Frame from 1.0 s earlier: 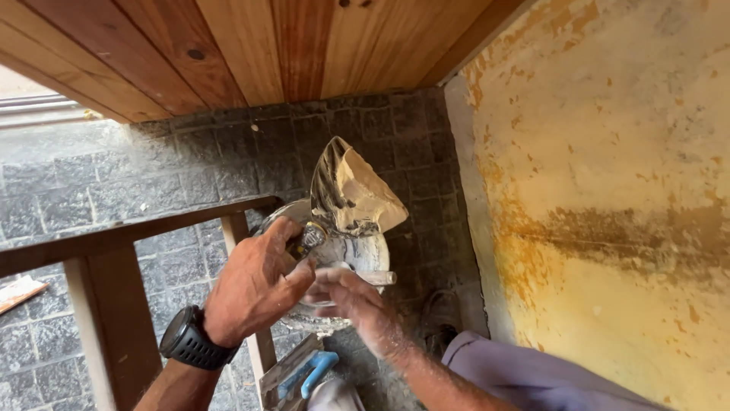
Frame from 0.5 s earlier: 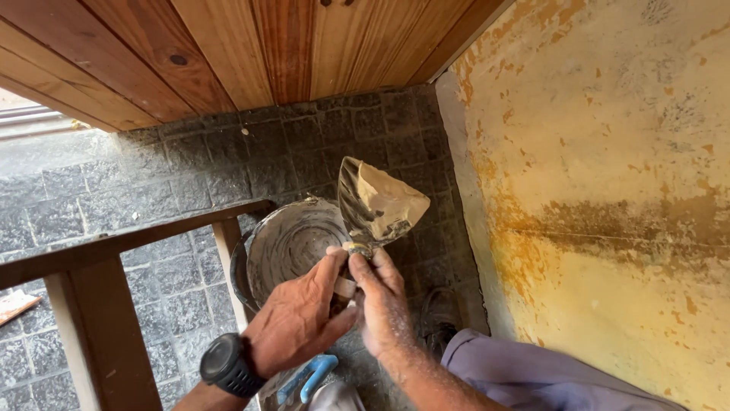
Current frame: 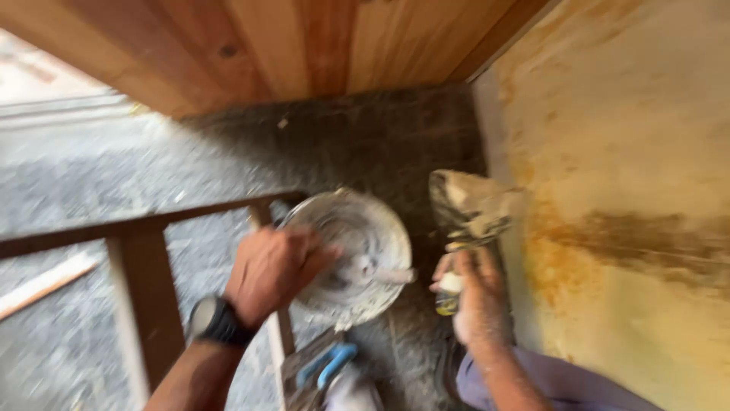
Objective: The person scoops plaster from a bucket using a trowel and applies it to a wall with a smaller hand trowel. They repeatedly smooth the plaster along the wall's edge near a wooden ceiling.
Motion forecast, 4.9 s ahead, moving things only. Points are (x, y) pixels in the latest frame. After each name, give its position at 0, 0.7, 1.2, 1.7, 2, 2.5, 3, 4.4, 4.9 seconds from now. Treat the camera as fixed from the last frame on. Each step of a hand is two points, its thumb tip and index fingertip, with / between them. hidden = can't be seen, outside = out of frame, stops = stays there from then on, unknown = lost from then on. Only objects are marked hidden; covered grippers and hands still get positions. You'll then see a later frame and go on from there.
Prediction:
wide plaster-covered putty knife: (468, 217) (465, 245) (339, 166) (324, 171) (328, 192) (346, 214) (363, 224) (389, 248) (366, 212)
small pointed mason's trowel: (371, 272) (371, 272) (357, 263) (370, 267) (427, 290) (431, 219) (442, 183) (492, 244) (384, 274)
left hand: (336, 248)/(298, 265) (347, 282)/(341, 281) (331, 258)/(334, 252) (293, 239)/(293, 231) (290, 249)/(277, 243) (302, 254)/(292, 258) (314, 262)/(301, 256) (326, 284)/(301, 275) (327, 262)/(300, 260)
right hand: (461, 252)/(451, 251) (467, 291)/(459, 304) (370, 263)/(369, 238) (382, 275)/(396, 272) (479, 325)/(475, 311) (493, 290)/(480, 250) (502, 265)/(502, 214) (531, 248)/(504, 255) (395, 289)/(399, 292)

